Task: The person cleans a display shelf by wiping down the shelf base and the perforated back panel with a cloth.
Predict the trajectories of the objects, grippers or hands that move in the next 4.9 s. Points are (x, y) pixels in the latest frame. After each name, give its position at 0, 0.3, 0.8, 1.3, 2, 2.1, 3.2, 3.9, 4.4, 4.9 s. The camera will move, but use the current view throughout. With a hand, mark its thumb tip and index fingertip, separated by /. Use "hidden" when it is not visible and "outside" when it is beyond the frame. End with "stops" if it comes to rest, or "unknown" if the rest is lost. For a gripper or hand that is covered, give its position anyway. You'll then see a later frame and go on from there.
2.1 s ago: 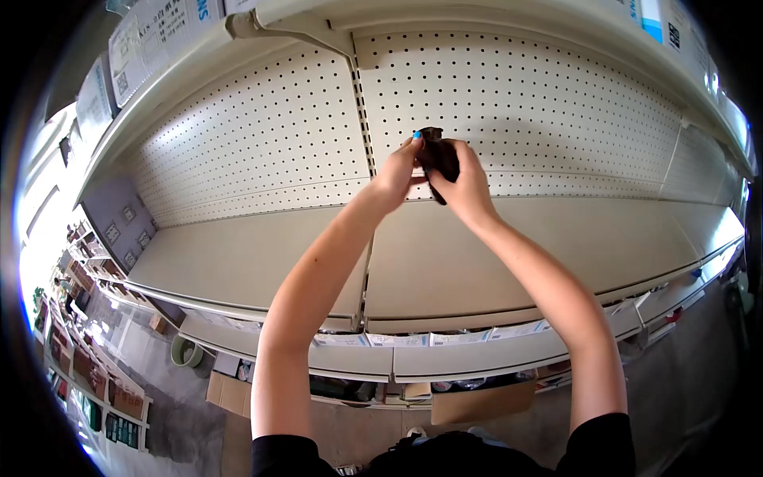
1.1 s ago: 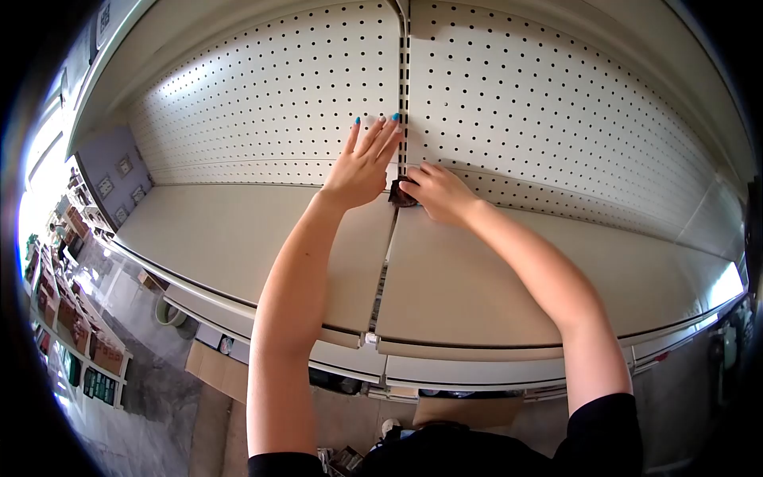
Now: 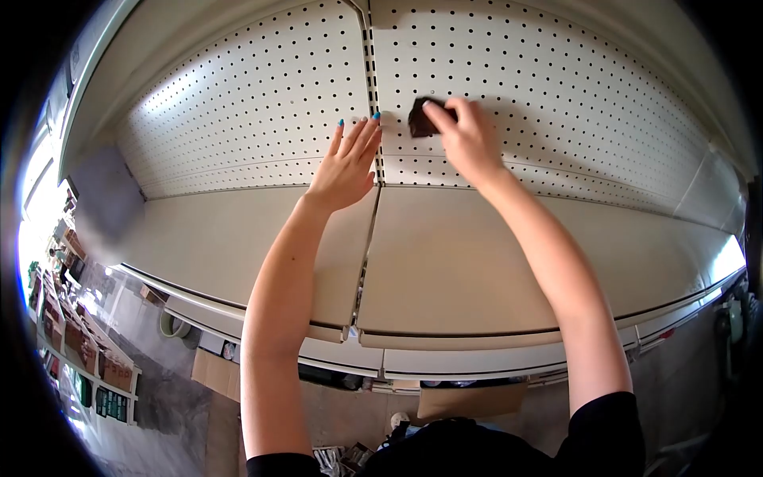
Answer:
dark brown cloth: (428, 117) (410, 176) (456, 186) (454, 185) (506, 189) (516, 191) (505, 190) (444, 189) (503, 192) (520, 190)
left hand: (367, 175)/(377, 134) (377, 177)/(389, 143) (381, 185)/(394, 148) (394, 191)/(401, 149) (402, 197)/(396, 151) (412, 199)/(409, 151) (427, 215)/(444, 178) (428, 215)/(436, 172) (461, 233)/(484, 209) (489, 195)/(520, 178)
right hand: (441, 123)/(439, 110) (422, 175)/(416, 163) (478, 189)/(457, 176) (472, 185)/(462, 179) (526, 188)/(515, 182) (537, 189)/(525, 184) (528, 191)/(511, 185) (464, 189)/(447, 184) (539, 223)/(526, 191) (606, 255)/(591, 226)

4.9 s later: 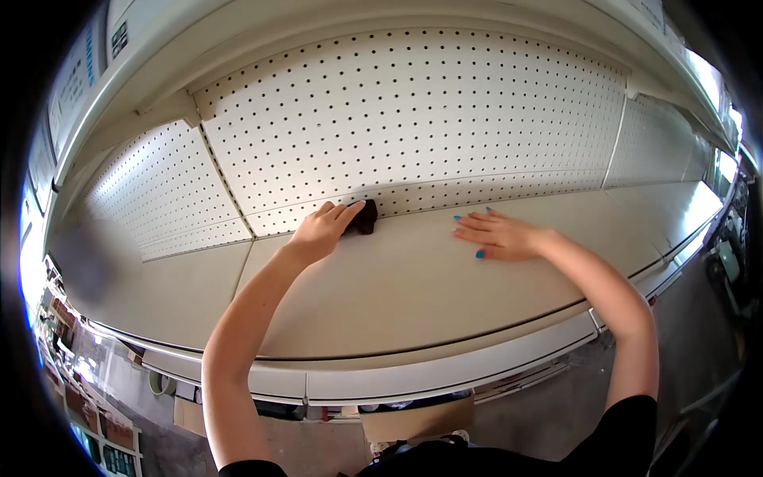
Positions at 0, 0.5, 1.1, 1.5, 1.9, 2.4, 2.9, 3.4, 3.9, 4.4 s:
dark brown cloth: (362, 217) (442, 205) (347, 219) (401, 211) (474, 202) (393, 211) (489, 207) (466, 222) (406, 211) (350, 220)
left hand: (332, 229)/(358, 206) (417, 213)/(438, 201) (324, 227)/(343, 216) (378, 218)/(402, 206) (451, 205)/(470, 199) (370, 223)/(389, 206) (478, 218)/(487, 199) (443, 232)/(469, 214) (384, 220)/(403, 205) (331, 226)/(346, 214)
right hand: (477, 260)/(457, 232) (486, 236)/(467, 207) (501, 237)/(492, 206) (515, 228)/(497, 211) (520, 228)/(499, 216) (521, 222)/(501, 209) (531, 204)/(517, 199) (527, 208)/(511, 201) (525, 211)/(512, 202) (515, 215)/(501, 200)

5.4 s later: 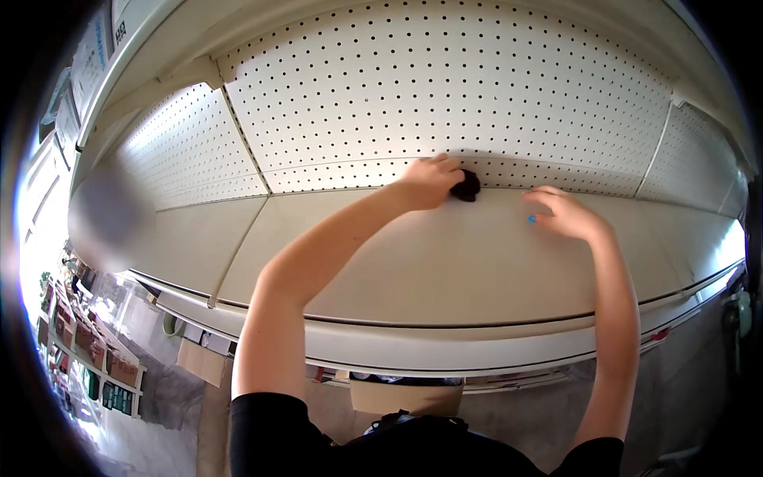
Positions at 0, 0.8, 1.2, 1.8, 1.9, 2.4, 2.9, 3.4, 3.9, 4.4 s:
dark brown cloth: (465, 185) (381, 223) (392, 247) (401, 186) (393, 187) (344, 299) (348, 187) (351, 299) (374, 233) (388, 186)
left hand: (443, 189)/(458, 179) (357, 236)/(378, 217) (368, 255)/(388, 234) (381, 194)/(395, 179) (371, 194)/(385, 179) (318, 303)/(335, 290) (332, 193)/(341, 179) (322, 298)/(339, 287) (353, 240)/(365, 225) (367, 188)/(381, 175)
right hand: (536, 220)/(527, 198) (530, 224)/(520, 202) (529, 221)/(518, 201) (536, 216)/(530, 197) (541, 217)/(534, 200) (525, 217)/(514, 203) (516, 223)/(500, 210) (518, 225)/(504, 208) (524, 221)/(508, 203) (564, 204)/(552, 188)

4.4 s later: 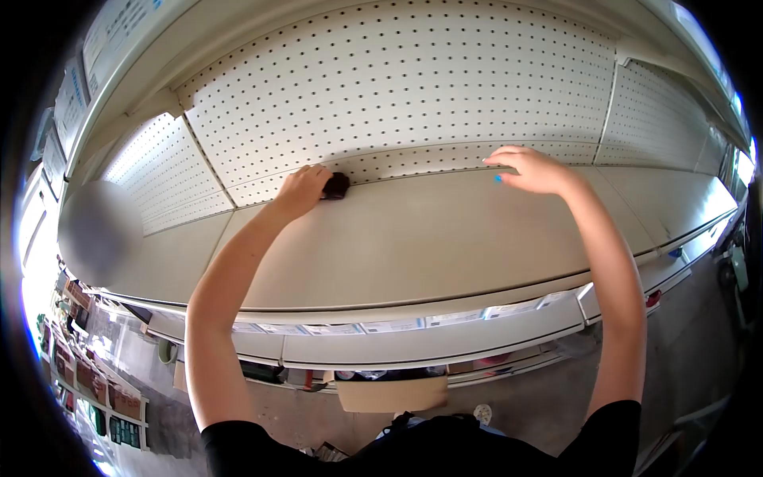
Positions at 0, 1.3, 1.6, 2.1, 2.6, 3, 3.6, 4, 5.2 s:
dark brown cloth: (335, 186) (463, 169) (388, 176) (410, 175) (497, 166) (480, 167) (521, 165) (516, 165) (504, 168)
left hand: (317, 190)/(327, 177) (441, 171)/(448, 164) (368, 180)/(377, 169) (391, 179)/(400, 169) (477, 168)/(481, 164) (467, 171)/(471, 156) (502, 184)/(512, 170) (504, 172)/(500, 171) (495, 168)/(496, 161)
right hand: (503, 177)/(489, 163) (565, 178)/(555, 162) (565, 180)/(559, 161) (557, 183)/(549, 162) (551, 186)/(538, 161) (486, 176)/(481, 157) (534, 168)/(532, 161) (524, 167)/(522, 160) (513, 166)/(512, 159)

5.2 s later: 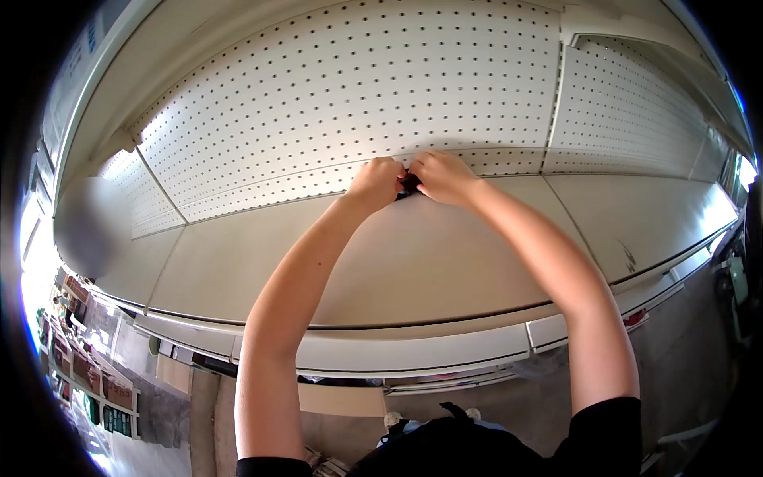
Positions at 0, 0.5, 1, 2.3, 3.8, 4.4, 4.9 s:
dark brown cloth: (408, 185) (458, 179) (394, 184) (424, 181) (529, 172) (518, 170) (499, 171)
left hand: (395, 186)/(399, 178) (445, 185)/(447, 177) (384, 183)/(379, 180) (411, 201)/(407, 198) stops
right hand: (419, 182)/(419, 175) (465, 186)/(463, 173) (402, 184)/(398, 181) (439, 178)/(419, 174) (545, 176)/(532, 163) (534, 168)/(517, 163) (516, 180)/(498, 173)

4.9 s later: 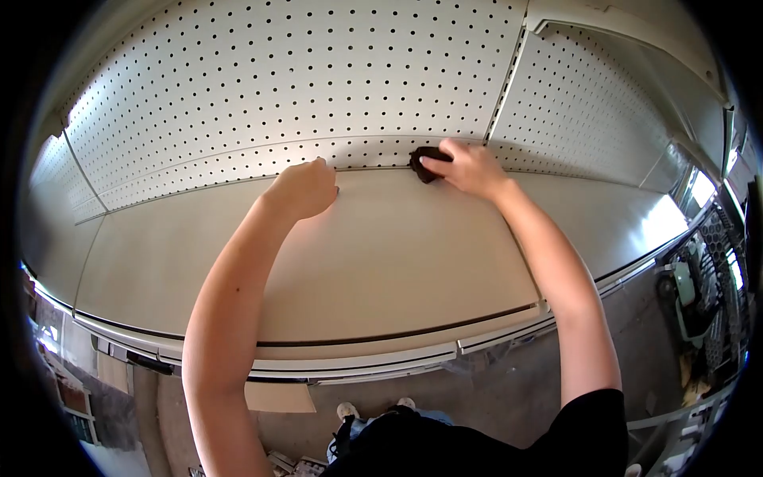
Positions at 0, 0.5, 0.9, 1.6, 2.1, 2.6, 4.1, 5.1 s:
dark brown cloth: (428, 162) (458, 109) (448, 103) (444, 89) (385, 154) (371, 147) (351, 136) (374, 26)
right hand: (446, 173)/(426, 165) (459, 129)/(461, 110) (455, 121)/(457, 100) (450, 107)/(452, 83) (401, 157)/(389, 147) (376, 155)/(373, 142) (373, 134)/(355, 126) (390, 44)/(374, 17)

